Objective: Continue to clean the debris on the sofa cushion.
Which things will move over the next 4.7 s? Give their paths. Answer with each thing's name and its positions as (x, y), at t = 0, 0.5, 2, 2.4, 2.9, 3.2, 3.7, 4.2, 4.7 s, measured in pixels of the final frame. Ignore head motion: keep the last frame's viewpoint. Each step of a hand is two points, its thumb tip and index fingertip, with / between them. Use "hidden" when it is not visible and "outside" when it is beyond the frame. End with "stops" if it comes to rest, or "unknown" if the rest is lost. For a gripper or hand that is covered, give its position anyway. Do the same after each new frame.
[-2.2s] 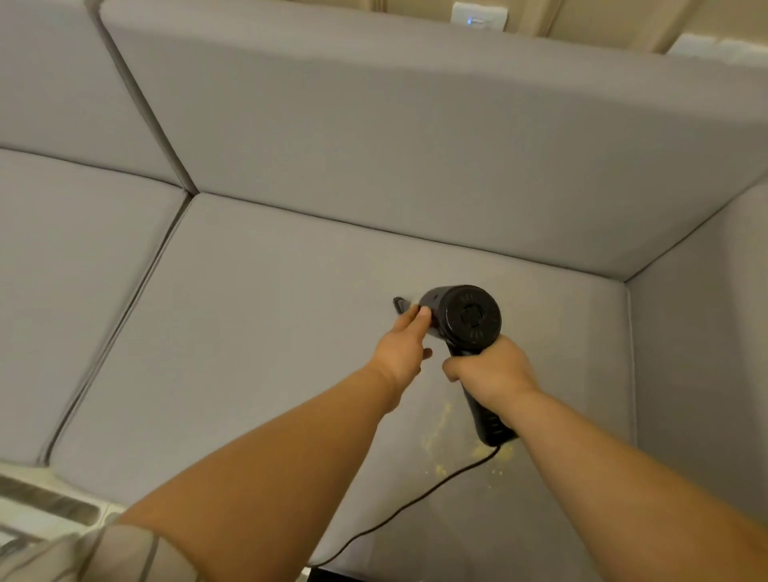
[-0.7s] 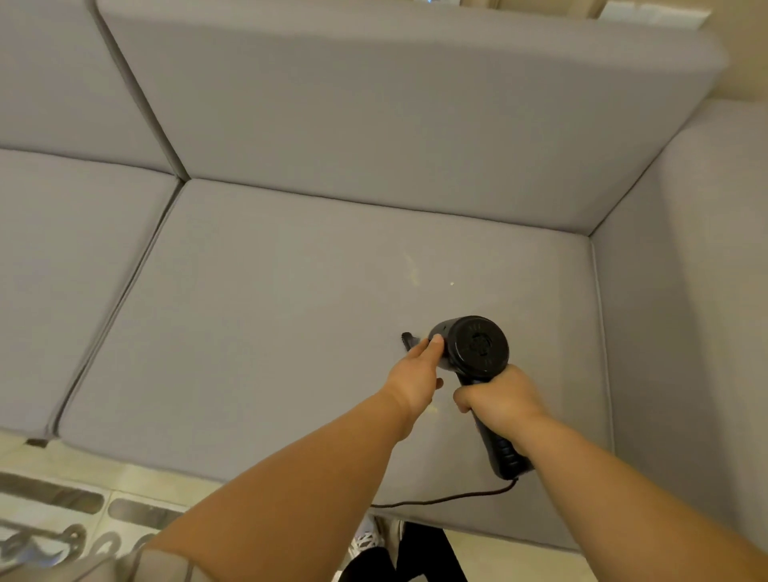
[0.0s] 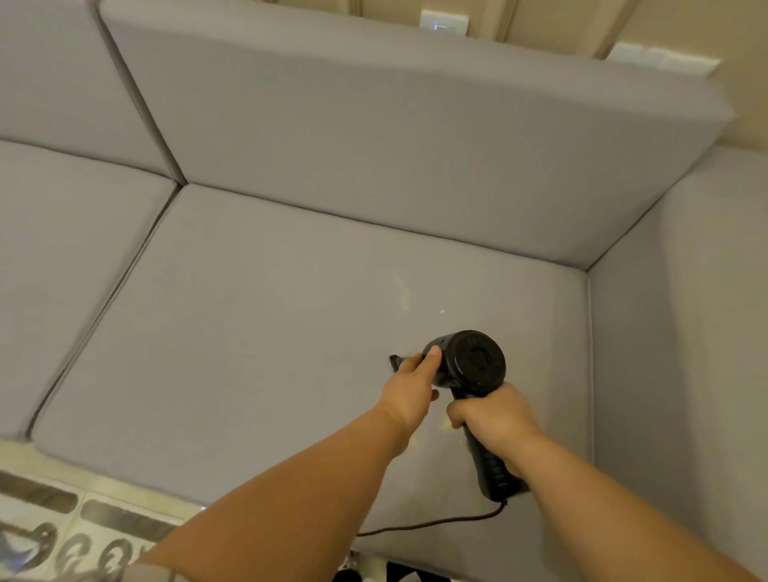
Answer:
black corded handheld vacuum cleaner: (472, 380) (444, 302) (471, 264) (478, 290) (487, 332) (491, 337) (465, 301) (483, 370) (489, 433)
left hand: (438, 347)/(434, 354) (413, 273)/(408, 276) (441, 241)/(434, 249) (448, 262)/(440, 270) (457, 303)/(448, 307) (460, 310)/(452, 309) (435, 274)/(424, 282) (452, 335)/(444, 339) (455, 396)/(449, 392)
right hand: (450, 423)/(452, 406) (429, 333)/(433, 319) (458, 296)/(461, 282) (464, 323)/(467, 312) (471, 367)/(475, 354) (475, 374)/(479, 361) (453, 334)/(455, 322) (469, 406)/(474, 394) (468, 473)/(473, 460)

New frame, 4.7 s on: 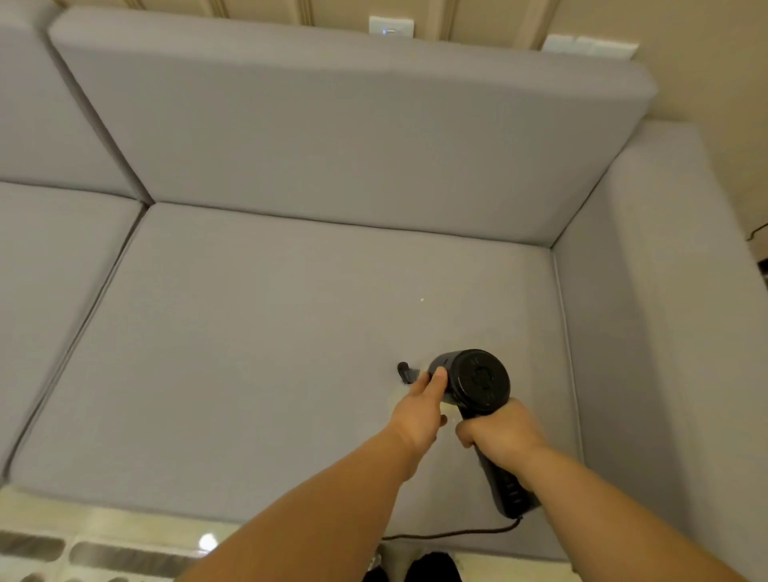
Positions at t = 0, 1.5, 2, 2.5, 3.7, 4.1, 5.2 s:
black corded handheld vacuum cleaner: (476, 400) (555, 476) (534, 470) (537, 462) (526, 532) (521, 533) (476, 556)
left hand: (441, 368)/(435, 369) (513, 456)/(494, 437) (497, 452)/(477, 436) (500, 445)/(483, 432) (489, 518)/(472, 497) (483, 526)/(460, 496) (434, 548)/(414, 520)
right hand: (462, 440)/(465, 427) (537, 532)/(532, 499) (520, 522)/(520, 494) (527, 515)/(527, 494) outside/(513, 556) outside/(507, 555) outside/(470, 581)

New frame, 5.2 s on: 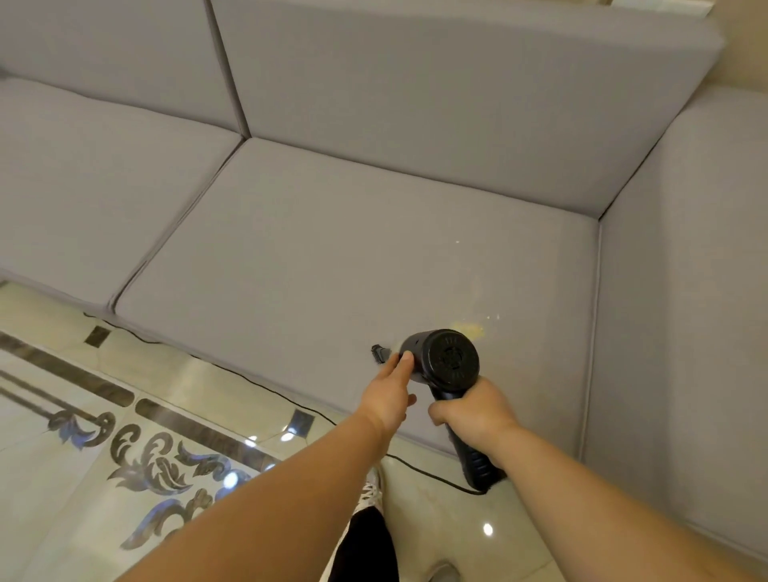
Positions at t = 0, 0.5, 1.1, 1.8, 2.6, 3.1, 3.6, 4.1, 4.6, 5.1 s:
black corded handheld vacuum cleaner: (445, 377) (494, 393) (508, 422) (505, 386) (481, 296) (498, 223) (508, 224) (524, 266) (528, 298) (585, 338)
left hand: (410, 351)/(401, 350) (451, 367)/(440, 361) (464, 389)/(458, 383) (466, 354)/(463, 352) (448, 262)/(449, 273) (469, 189)/(466, 201) (486, 190)/(481, 204) (504, 231)/(493, 245) (505, 265)/(491, 275) (562, 305)/(547, 305)
right hand: (431, 416)/(437, 398) (473, 436)/(477, 415) (488, 457)/(495, 440) (488, 420)/(493, 404) (459, 324)/(467, 314) (474, 249)/(497, 229) (485, 250)/(496, 234) (498, 295)/(505, 282) (504, 332)/(508, 319) (551, 371)/(560, 355)

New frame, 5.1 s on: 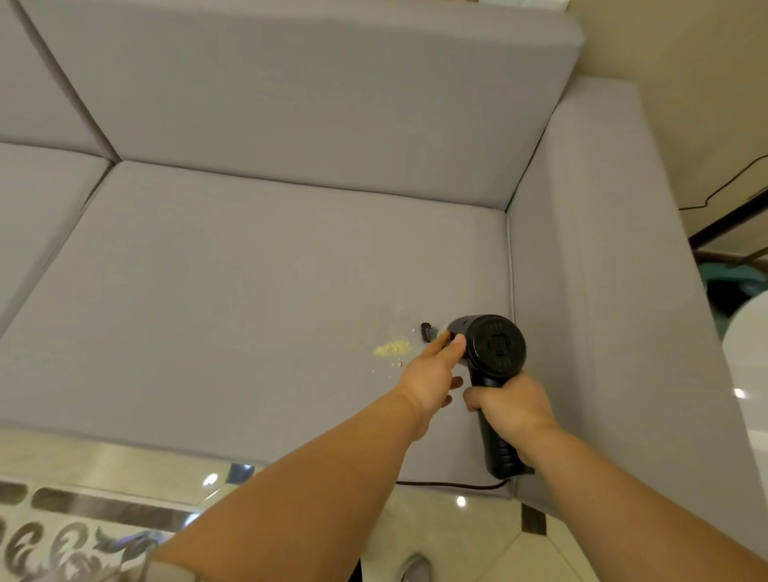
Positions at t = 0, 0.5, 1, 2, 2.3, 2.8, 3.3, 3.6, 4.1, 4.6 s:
black corded handheld vacuum cleaner: (492, 364) (476, 394) (466, 415) (430, 384) (431, 396) (429, 423) (466, 436) (461, 429) (439, 386) (417, 362)
left hand: (463, 337)/(453, 331) (445, 364)/(434, 352) (436, 391)/(424, 374) (398, 358)/(392, 351) (396, 368)/(394, 365) (395, 395)/(387, 388) (433, 407)/(419, 394) (427, 399)/(416, 388) (408, 355)/(400, 353) (386, 329)/(379, 335)
right hand: (465, 404)/(472, 383) (448, 438)/(455, 415) (437, 460)/(442, 433) (411, 430)/(417, 400) (416, 442)/(422, 413) (410, 473)/(416, 437) (447, 485)/(452, 455) (439, 473)/(445, 438) (422, 427)/(426, 399) (401, 404)/(408, 379)

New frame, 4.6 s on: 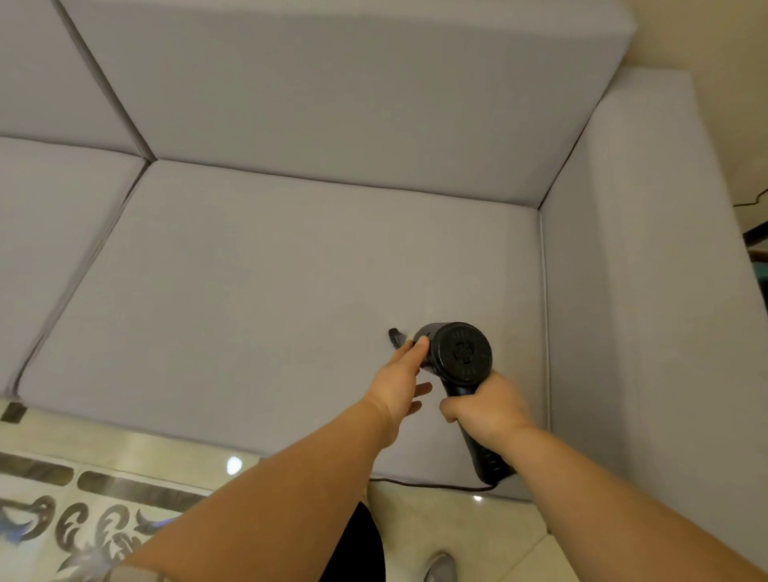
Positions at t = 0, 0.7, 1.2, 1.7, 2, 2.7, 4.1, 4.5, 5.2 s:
black corded handheld vacuum cleaner: (458, 371) (430, 367) (444, 322) (443, 336) (467, 340) (451, 262) (465, 237) (477, 275) (522, 416)
left hand: (429, 337)/(419, 341) (397, 334)/(391, 341) (409, 287)/(404, 293) (413, 304)/(412, 313) (437, 306)/(437, 314) (420, 224)/(423, 238) (438, 203)/(436, 214) (446, 238)/(443, 248) (487, 372)/(476, 366)
right hand: (443, 412)/(448, 387) (416, 407)/(422, 380) (424, 362)/(431, 342) (424, 377)/(429, 360) (447, 382)/(453, 361) (431, 295)/(439, 278) (444, 267)/(450, 254) (456, 309)/(461, 297) (504, 460)/(509, 442)

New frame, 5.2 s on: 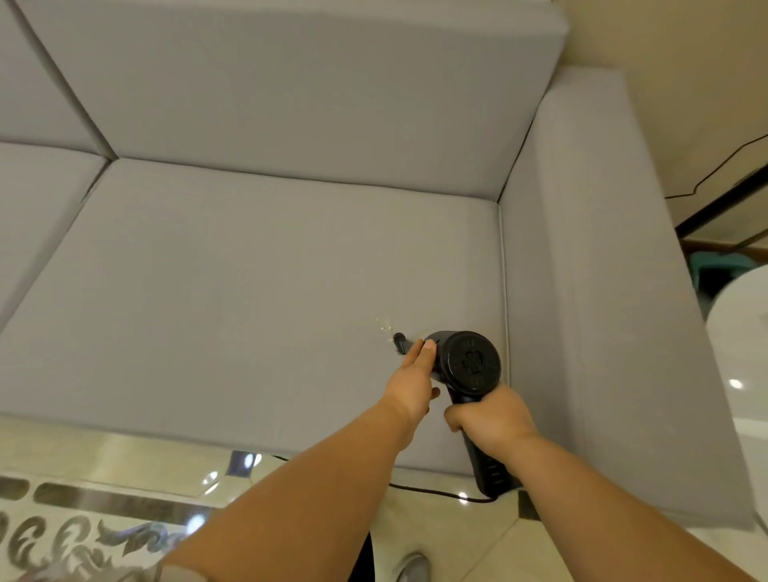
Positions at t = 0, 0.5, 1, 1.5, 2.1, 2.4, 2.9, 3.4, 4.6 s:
black corded handheld vacuum cleaner: (467, 380) (446, 341) (463, 361) (425, 331) (475, 396) (448, 393) (492, 413) (535, 417) (470, 430)
left hand: (432, 339)/(427, 339) (411, 305)/(405, 304) (427, 323)/(420, 324) (391, 297)/(387, 298) (435, 356)/(428, 353) (410, 356)/(400, 350) (448, 372)/(452, 364) (502, 378)/(489, 368) (432, 398)/(420, 385)
right hand: (449, 423)/(454, 405) (425, 380)/(430, 361) (441, 404)/(445, 384) (409, 370)/(414, 352) (454, 442)/(459, 424) (429, 441)/(434, 417) (466, 461)/(473, 441) (504, 457)/(513, 447) (445, 475)/(452, 453)

